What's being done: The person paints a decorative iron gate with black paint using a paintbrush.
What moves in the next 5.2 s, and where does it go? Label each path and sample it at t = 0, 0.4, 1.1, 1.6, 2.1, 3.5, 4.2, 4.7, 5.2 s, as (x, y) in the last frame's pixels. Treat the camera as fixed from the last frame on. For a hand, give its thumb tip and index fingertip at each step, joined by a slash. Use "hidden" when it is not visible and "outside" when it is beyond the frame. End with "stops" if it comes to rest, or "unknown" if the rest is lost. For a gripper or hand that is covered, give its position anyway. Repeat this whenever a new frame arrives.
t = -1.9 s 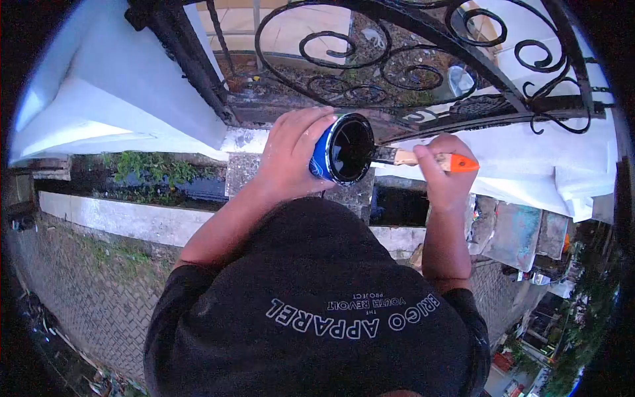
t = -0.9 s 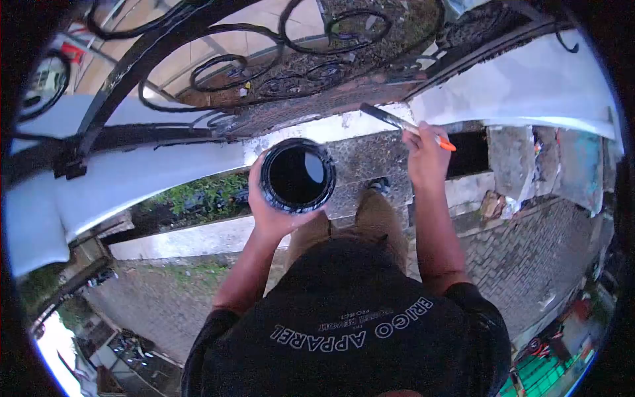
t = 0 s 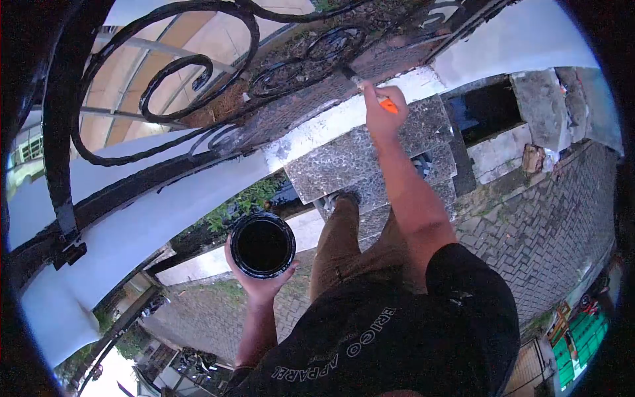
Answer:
blue and green paint can: (263, 245) (268, 242) (259, 245) (275, 238) (276, 235) (275, 249) (273, 245) (279, 242) (279, 246)
paintbrush with orange-tipped handle: (367, 88) (366, 85) (434, 56) (456, 48) (394, 52) (370, 70) (399, 60) (435, 49) (441, 43)
left hand: (295, 266)/(227, 236) (299, 264)/(232, 233) (295, 265)/(223, 235) (314, 261)/(236, 227) (312, 259)/(239, 225) (315, 265)/(236, 243) (315, 270)/(237, 238) (321, 266)/(247, 229) (317, 276)/(231, 231)
right hand: (365, 85)/(374, 91) (361, 76)/(372, 83) (431, 45)/(434, 59) (455, 39)/(463, 51) (390, 68)/(386, 61) (375, 81)/(368, 78) (401, 54)/(405, 54) (444, 47)/(449, 53) (442, 35)/(451, 41)

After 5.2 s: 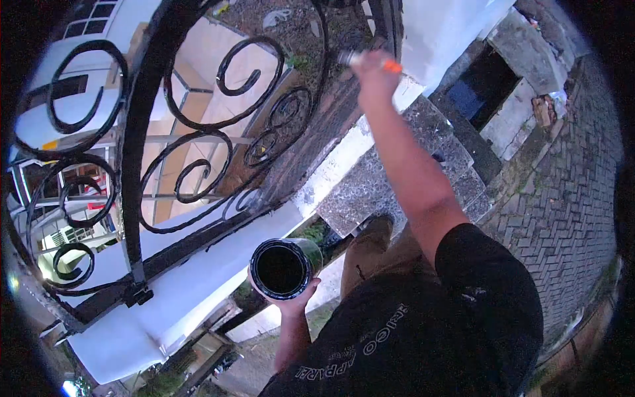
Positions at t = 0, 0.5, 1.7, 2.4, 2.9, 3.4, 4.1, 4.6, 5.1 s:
blue and green paint can: (285, 267) (270, 290) (247, 327) (237, 344) (235, 343) (229, 333) (251, 325) (251, 325) (261, 328)
paintbrush with orange-tipped handle: (365, 62) (454, 97) (227, 296) (205, 368) (201, 340) (213, 294) (164, 279) (179, 271) (206, 250)
left hand: (318, 284)/(251, 262) (309, 298)/(244, 292) (268, 335)/(231, 324) (258, 339)/(219, 349) (257, 338)/(220, 349) (249, 332)/(216, 336) (266, 328)/(241, 326) (264, 328)/(243, 327) (274, 328)/(252, 331)
right hand: (361, 55)/(372, 54) (464, 90)/(458, 91) (233, 300)/(222, 292) (198, 365)/(196, 367) (187, 339)/(187, 339) (193, 295)/(194, 288) (170, 278)/(167, 282) (188, 269)/(184, 276) (213, 248)/(207, 252)

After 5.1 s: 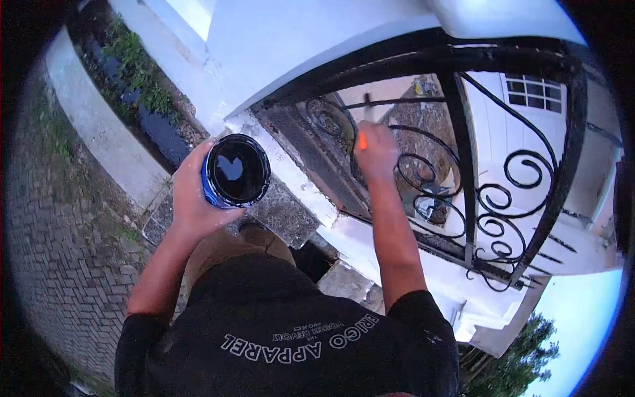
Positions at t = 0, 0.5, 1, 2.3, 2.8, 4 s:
blue and green paint can: (235, 172) (227, 175) (232, 176) (237, 183) (241, 185) (239, 128)
paintbrush with orange-tipped handle: (365, 121) (393, 132) (420, 141) (381, 138) (367, 145) (336, 137)
left hand: (242, 199)/(207, 141) (235, 202)/(197, 147) (239, 203)/(206, 148) (245, 221)/(222, 149) (258, 227)/(215, 150) (248, 170)/(229, 88)
right hand: (365, 133)/(364, 122) (388, 141)/(385, 135) (421, 144)/(422, 142) (379, 144)/(383, 143) (362, 143)/(367, 144) (330, 141)/(337, 140)

